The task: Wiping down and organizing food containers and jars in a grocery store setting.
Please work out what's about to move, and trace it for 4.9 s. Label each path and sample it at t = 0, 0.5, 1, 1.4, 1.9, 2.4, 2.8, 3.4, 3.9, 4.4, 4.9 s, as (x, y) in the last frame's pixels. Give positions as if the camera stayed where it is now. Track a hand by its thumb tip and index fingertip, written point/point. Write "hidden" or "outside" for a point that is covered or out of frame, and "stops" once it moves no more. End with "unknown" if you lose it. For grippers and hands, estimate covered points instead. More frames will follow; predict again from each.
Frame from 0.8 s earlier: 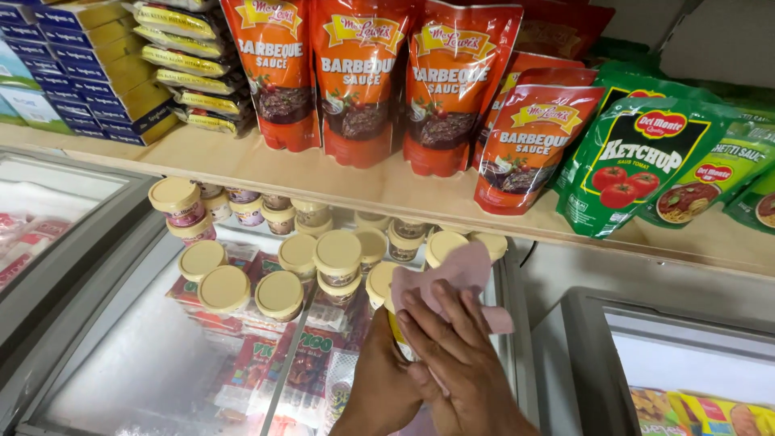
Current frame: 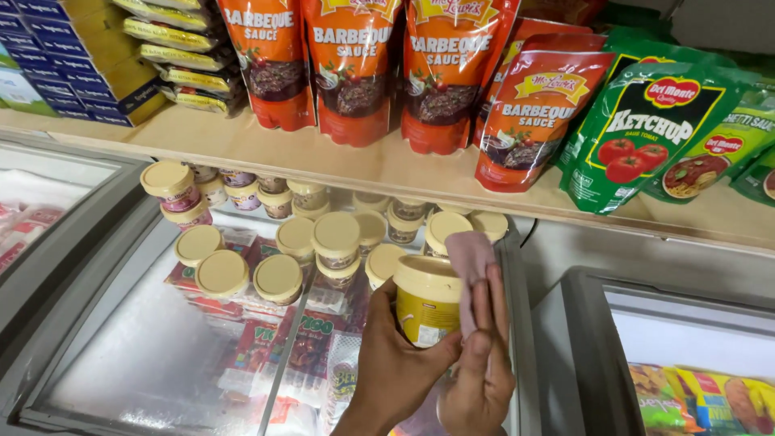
pink cloth: (471, 269) (462, 251) (491, 245) (410, 243) (418, 280) (495, 285) (478, 51) outside outside outside outside
yellow dip glaze tub: (427, 303) (423, 294) (433, 305) (426, 321) (419, 339) (412, 242) outside outside outside outside outside
left hand: (459, 330)/(416, 277) (457, 326)/(423, 269) (463, 350)/(430, 269) (438, 327)/(403, 263) (462, 365)/(424, 281) (404, 284)/(441, 214) outside outside outside outside outside
right hand: (480, 338)/(478, 286) (480, 331)/(479, 285) (488, 315)/(494, 268) (384, 325)/(387, 275) (449, 312)/(426, 286) (484, 256)/(486, 172) outside outside outside outside outside

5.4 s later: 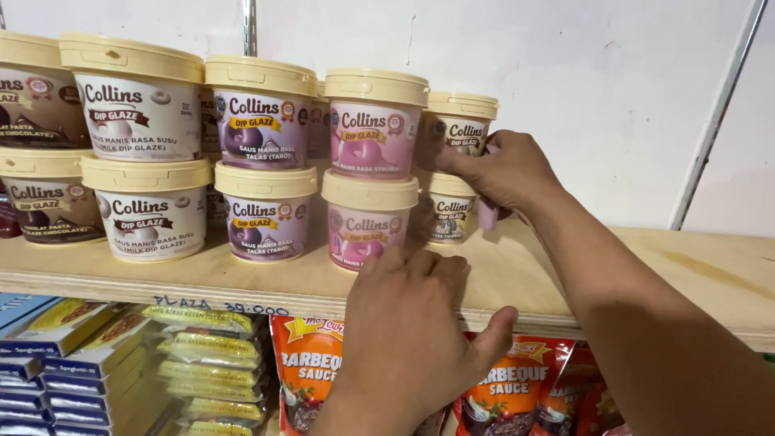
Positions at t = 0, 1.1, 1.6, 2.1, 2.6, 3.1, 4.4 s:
pink cloth: (487, 211) (488, 221) (647, 372) outside outside outside outside
left hand: (507, 314)/(452, 291) (512, 317)/(458, 290) (502, 380)/(494, 347) outside outside outside outside
right hand: (439, 149)/(473, 160) (453, 176)/(462, 178) (628, 292)/(608, 304) outside outside outside outside

